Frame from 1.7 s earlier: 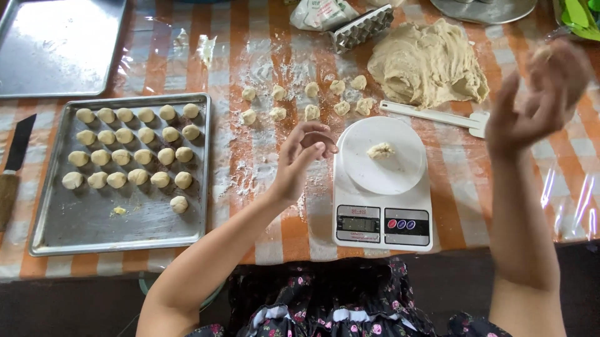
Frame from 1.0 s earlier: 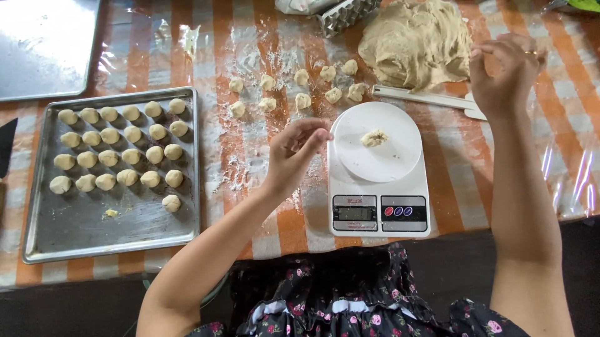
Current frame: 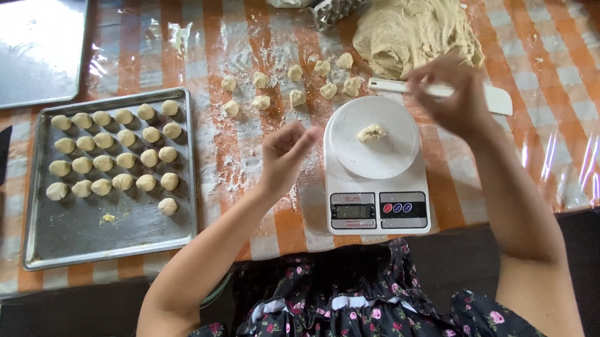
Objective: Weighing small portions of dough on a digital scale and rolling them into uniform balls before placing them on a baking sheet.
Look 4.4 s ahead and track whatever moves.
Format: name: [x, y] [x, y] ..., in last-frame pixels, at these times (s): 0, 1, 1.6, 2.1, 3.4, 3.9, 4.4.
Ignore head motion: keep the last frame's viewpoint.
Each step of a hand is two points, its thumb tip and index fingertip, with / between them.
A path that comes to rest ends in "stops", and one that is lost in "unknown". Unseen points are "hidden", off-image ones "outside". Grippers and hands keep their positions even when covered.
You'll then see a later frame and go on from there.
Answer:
small dough portion: [371, 134] [338, 137] [353, 146] [355, 155] [403, 97] [373, 137] [373, 137]
left hand: [316, 137]/[308, 152] [339, 155]/[335, 128] [341, 155]/[340, 133] [343, 160]/[343, 153] [335, 161]/[347, 152] [333, 153]/[341, 137] [328, 161]/[346, 134]
right hand: [413, 87]/[410, 86] [350, 164]/[346, 136] [354, 154]/[347, 139] [350, 165]/[345, 150] [413, 111]/[403, 94] [373, 154]/[365, 117] [403, 104]/[404, 105]

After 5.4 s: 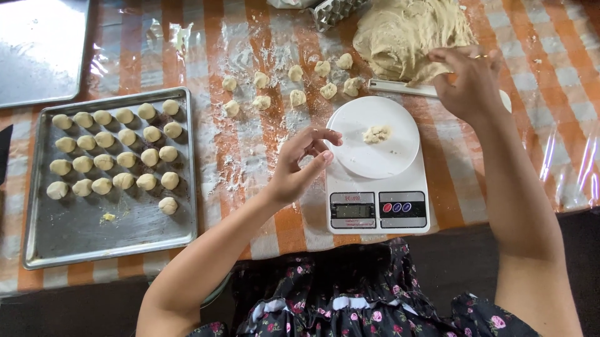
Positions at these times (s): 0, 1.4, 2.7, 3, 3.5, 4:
small dough portion: [377, 135] [377, 135] [378, 127] [352, 149] [358, 153] [405, 107]
left hand: [330, 153]/[338, 142] [325, 148]/[334, 142] [336, 154]/[340, 138] [346, 162]/[344, 145] [344, 159]/[348, 155] [343, 164]/[348, 156]
right hand: [443, 75]/[429, 54] [388, 106]/[394, 95] [372, 140]/[372, 115] [352, 160]/[350, 145] [348, 162]/[344, 149] [389, 117]/[391, 105]

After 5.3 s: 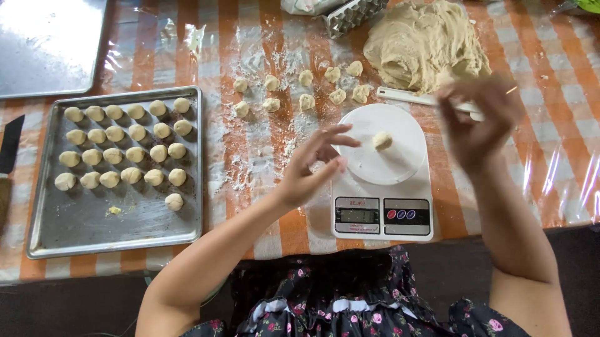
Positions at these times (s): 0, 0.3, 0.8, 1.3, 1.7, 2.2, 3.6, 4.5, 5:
small dough portion: [382, 141] [382, 141] [382, 141] [382, 141] [382, 141] [382, 141] [405, 107] [250, 124] [241, 134]
left hand: [346, 160]/[349, 129] [341, 155]/[337, 152] [338, 149]/[341, 139] [344, 158]/[345, 150] [345, 159]/[341, 158] [339, 151]/[344, 142] [365, 213]/[380, 221] [359, 216]/[360, 215] [358, 217]/[358, 216]
right hand: [440, 88]/[444, 101] [491, 44]/[500, 45] [438, 69]/[457, 58] [461, 74]/[514, 43] [466, 70]/[498, 44] [457, 72]/[484, 41] [421, 92]/[402, 97] [253, 133]/[241, 124] [247, 142]/[231, 136]

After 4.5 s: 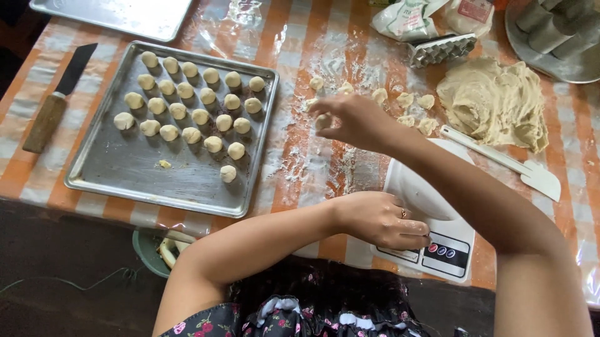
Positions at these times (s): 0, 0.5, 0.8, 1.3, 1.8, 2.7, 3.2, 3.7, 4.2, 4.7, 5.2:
small dough portion: [322, 122] [309, 128] stops
small dough portion: hidden hidden hidden hidden hidden [557, 127] outside outside [479, 161] [445, 171] [445, 169]
left hand: [422, 240]/[419, 239] [418, 240]/[415, 239] [420, 237]/[414, 235] [419, 229]/[420, 232] [413, 215]/[432, 223] [410, 208]/[422, 214] [410, 204]/[424, 211] [411, 201]/[425, 209] [415, 201]/[421, 206] [413, 201]/[419, 207] [410, 197]/[428, 191]
right hand: [322, 131]/[314, 118] [312, 137]/[299, 126] [309, 137]/[301, 132] [389, 117]/[384, 104] [503, 114]/[527, 93] [551, 124]/[557, 118] outside outside [481, 168]/[485, 145] [460, 191]/[444, 166] [459, 192]/[451, 156]

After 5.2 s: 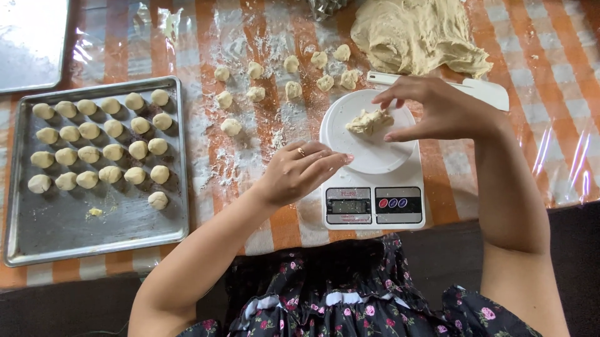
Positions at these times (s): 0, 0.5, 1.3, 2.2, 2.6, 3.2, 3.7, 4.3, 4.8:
small dough portion: [369, 123] [366, 125] [352, 128] [325, 149] [319, 139] [331, 130] [376, 112] [364, 127] [364, 127]
left hand: [339, 165]/[346, 156] [350, 171]/[327, 171] [335, 147]/[326, 114] [336, 150]/[337, 144] [330, 150]/[330, 133] [323, 142]/[307, 107] [321, 136]/[325, 116] [313, 131]/[317, 122] [322, 140]/[326, 142]
right hand: [388, 142]/[372, 107] [372, 139]/[359, 119] [362, 117]/[338, 117] [348, 144]/[343, 137] [469, 28]/[465, 27] [448, 44]/[447, 16] [364, 132]/[363, 114] [370, 151]/[361, 93] [425, 52]/[449, 11]

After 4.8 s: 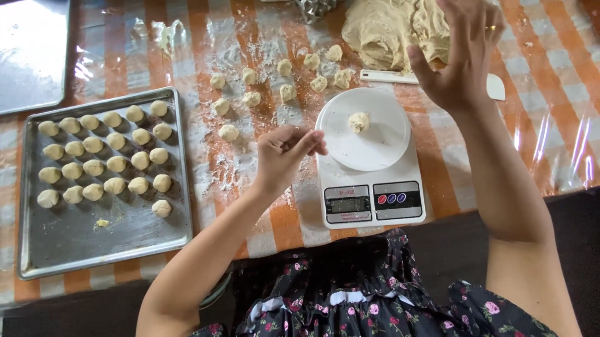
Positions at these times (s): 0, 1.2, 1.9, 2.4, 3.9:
small dough portion: [359, 122] [348, 136] [347, 141] [392, 95] [360, 121]
left hand: [317, 138]/[321, 140] [330, 148]/[326, 141] [332, 150]/[335, 147] [336, 164]/[338, 157] [297, 132]/[310, 115]
right hand: [413, 45]/[434, 3] [348, 149]/[343, 136] [340, 156]/[330, 138] [388, 107]/[377, 98] [452, 19]/[441, 34]

